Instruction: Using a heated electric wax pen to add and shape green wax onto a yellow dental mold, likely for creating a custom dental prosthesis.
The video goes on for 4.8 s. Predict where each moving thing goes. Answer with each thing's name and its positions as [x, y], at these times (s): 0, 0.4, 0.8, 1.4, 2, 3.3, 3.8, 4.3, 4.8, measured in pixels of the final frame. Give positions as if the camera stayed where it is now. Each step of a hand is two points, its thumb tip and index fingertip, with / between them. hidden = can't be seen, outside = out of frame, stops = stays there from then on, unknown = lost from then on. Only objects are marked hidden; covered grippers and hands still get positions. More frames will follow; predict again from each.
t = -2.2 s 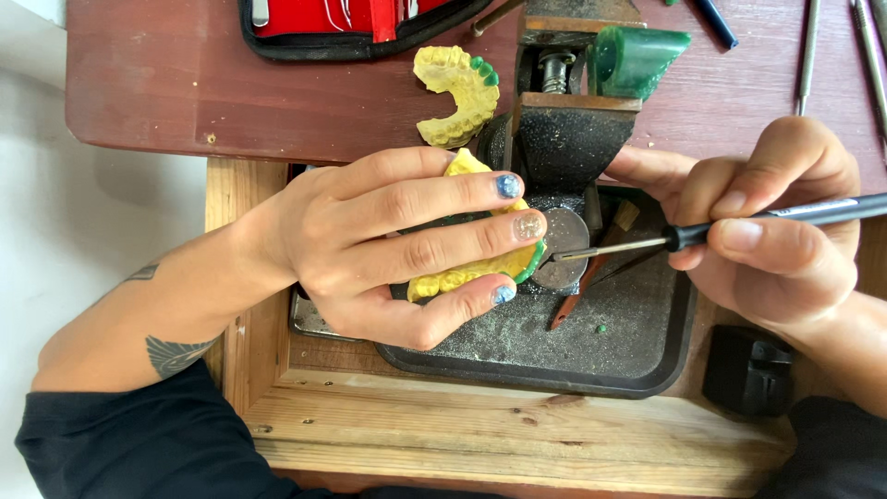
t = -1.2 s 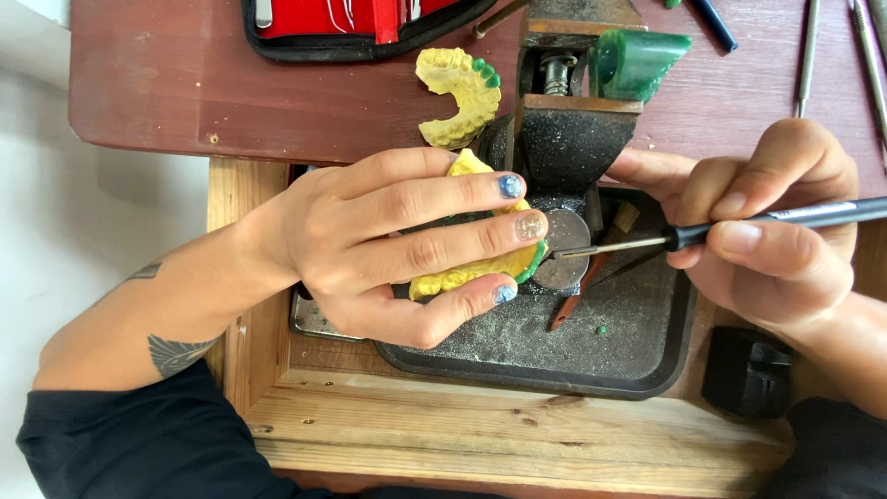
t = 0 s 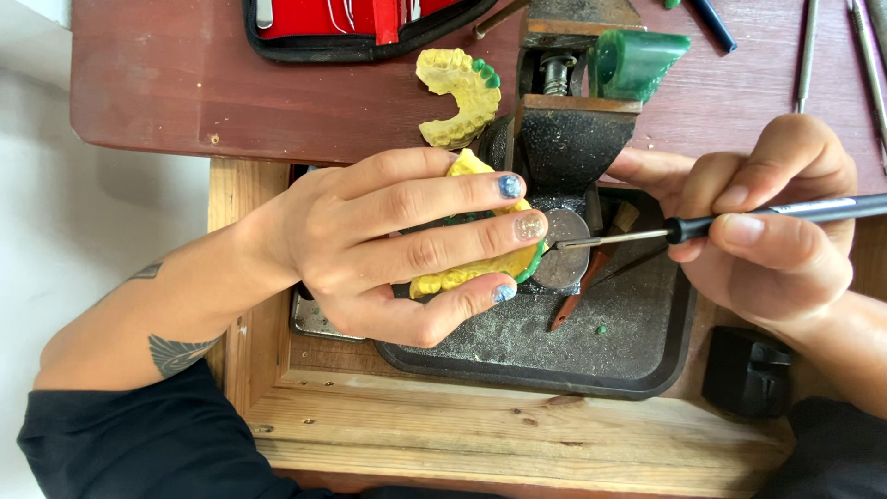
yellow dental mold with green wax rim: [486, 263] [487, 264] [487, 265] [486, 265] [480, 270] [498, 236] [510, 245] [513, 248] [517, 253]
electric wax pen: [708, 226] [708, 221] [707, 219] [707, 218] [756, 186] [777, 124] [775, 111] stops
left hand: [495, 276]/[498, 272] [498, 279]/[494, 284] [498, 278]/[496, 277] [500, 278]/[491, 285] [495, 279]/[487, 305] [466, 239]/[462, 256] [490, 258]/[484, 274] [493, 258]/[487, 278] [498, 264]/[488, 283]
right hand: [732, 226]/[747, 206] [735, 217]/[743, 200] [728, 213]/[733, 201] [729, 215]/[738, 199] [791, 186]/[794, 169] [807, 122]/[813, 121] [798, 107]/[817, 109] stops

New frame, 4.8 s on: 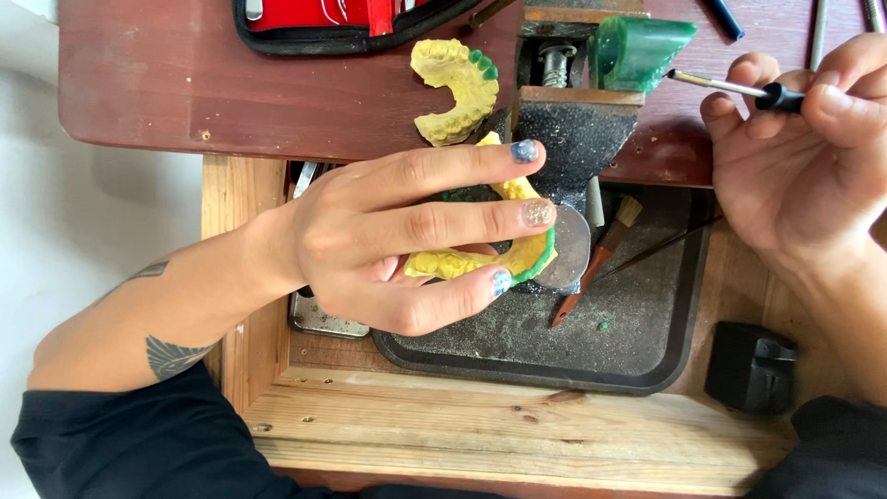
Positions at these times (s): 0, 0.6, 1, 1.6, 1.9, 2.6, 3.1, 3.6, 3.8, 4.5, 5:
electric wax pen: [783, 100] [784, 98] [785, 98] [809, 112] [727, 235] [700, 255] [699, 255] [698, 249] stops
right hand: [814, 95]/[828, 94] [811, 95]/[832, 94] [811, 94]/[832, 93] [840, 105]/[851, 101] [789, 228]/[794, 208] [729, 242]/[747, 235] [726, 245]/[748, 232] [736, 243]/[753, 222] stops

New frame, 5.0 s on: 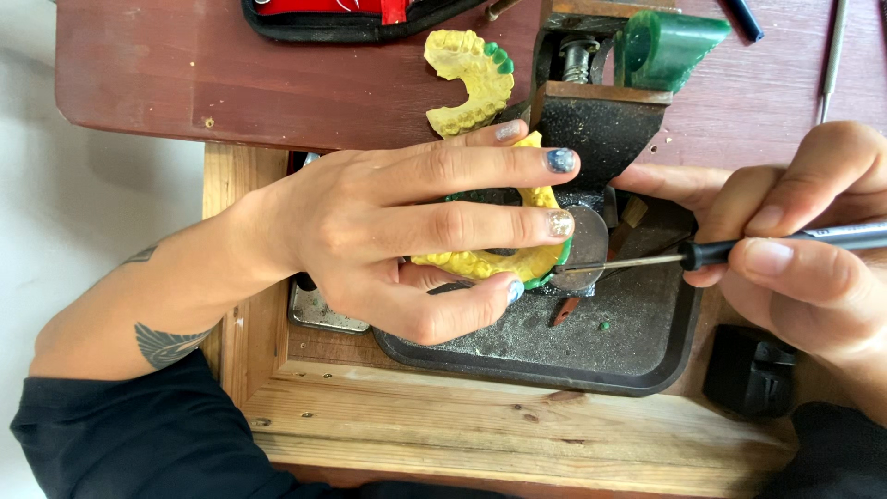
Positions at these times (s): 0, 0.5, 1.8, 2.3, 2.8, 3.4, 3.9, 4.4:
electric wax pen: [719, 254] [720, 255] [721, 256] [721, 255] [724, 252] [736, 235] [817, 185] [814, 142]
right hand: [756, 250]/[776, 228] [756, 253]/[776, 231] [758, 253]/[775, 232] [764, 254]/[781, 231] [759, 246]/[777, 228] [778, 229]/[795, 212] [874, 182]/[860, 205] [857, 141]/[861, 134]

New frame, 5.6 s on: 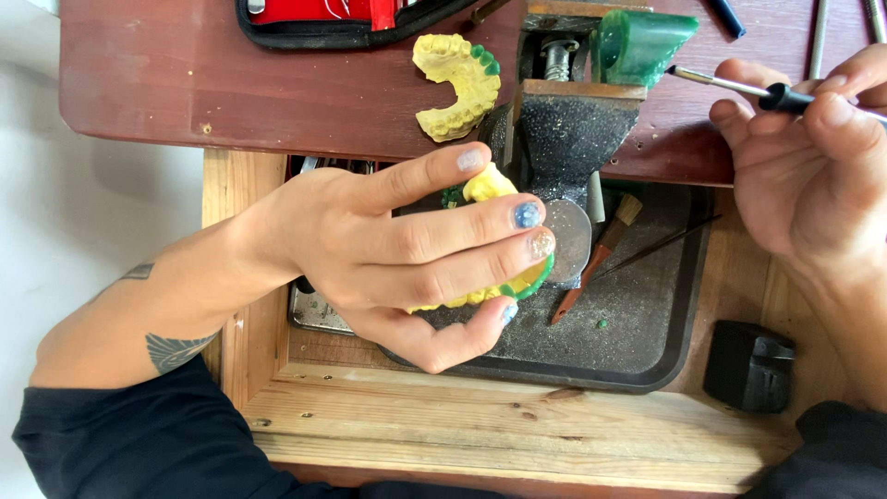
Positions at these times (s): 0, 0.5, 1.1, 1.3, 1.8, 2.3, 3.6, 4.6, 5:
electric wax pen: [786, 98] [788, 99] [789, 96] [787, 97] [790, 96] [806, 128] [709, 236] [708, 232] [708, 227]
left hand: [493, 293]/[512, 284] [500, 295]/[509, 309] [506, 298]/[506, 303] [501, 295]/[504, 300] [498, 285]/[514, 282] [497, 283]/[510, 255] [506, 287]/[513, 297] stops
right hand: [821, 102]/[833, 95] [824, 103]/[837, 92] [826, 97]/[839, 93] [824, 100]/[838, 92] [822, 99]/[839, 94] [848, 126]/[853, 112] [735, 242]/[752, 216] [736, 233]/[748, 212] [737, 224]/[746, 207]

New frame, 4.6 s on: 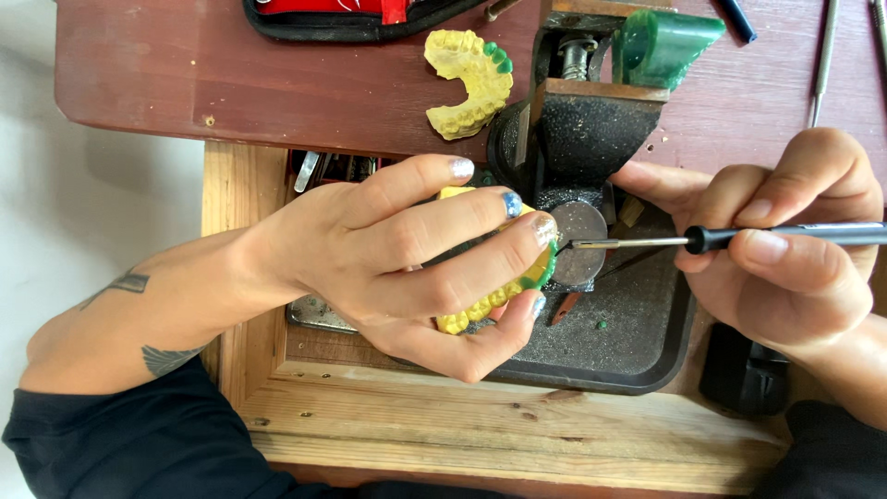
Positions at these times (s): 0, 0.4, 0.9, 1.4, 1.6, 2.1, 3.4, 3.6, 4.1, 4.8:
yellow dental mold with green wax rim: [506, 273] [506, 273] [506, 273] [506, 274] [506, 274] [506, 274] [520, 241] [520, 237] [523, 231] [528, 232]
electric wax pen: [721, 240] [721, 234] [721, 235] [722, 230] [721, 229] [722, 228] [807, 101] [808, 93] [804, 88] [802, 88]
left hand: [521, 298]/[525, 304] [519, 292]/[526, 304] [519, 291]/[526, 306] [522, 290]/[526, 305] [522, 291]/[526, 305] [519, 292]/[527, 304] [520, 267]/[529, 274] [517, 253]/[528, 267] [521, 249]/[526, 259] [521, 253]/[530, 266]
right hand: [749, 241]/[763, 220] [750, 232]/[761, 215] [746, 230]/[755, 216] [749, 229]/[759, 212] [748, 227]/[757, 214] [750, 227]/[758, 214] [846, 93]/[852, 99] [842, 90]/[848, 95] [833, 90]/[843, 94] [827, 92]/[848, 88]

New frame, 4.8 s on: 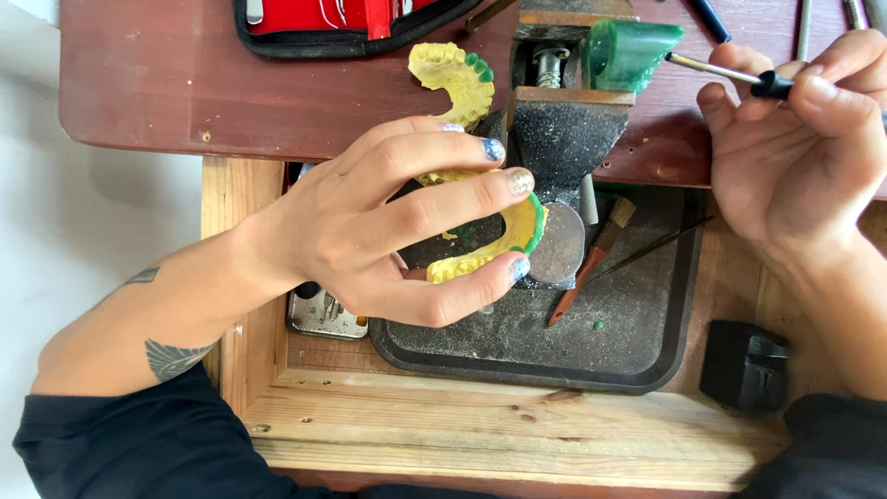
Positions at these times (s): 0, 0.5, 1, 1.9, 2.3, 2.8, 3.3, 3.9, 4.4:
yellow dental mold with green wax rim: [509, 231] [512, 230] [515, 231] [500, 255] stops
electric wax pen: [776, 86] [781, 89] [792, 92] [722, 218] [711, 227] [709, 227] [709, 224] [711, 216] [710, 214]
left hand: [503, 252]/[510, 264] [508, 245]/[512, 262] [502, 257]/[512, 268] [501, 279]/[505, 287] stops
right hand: [800, 88]/[820, 84] [793, 88]/[820, 88] [797, 89]/[812, 85] [745, 221]/[755, 202] [736, 223]/[754, 209] [730, 222]/[752, 208] [734, 219]/[753, 205] [736, 210]/[744, 201] [733, 207]/[745, 197]

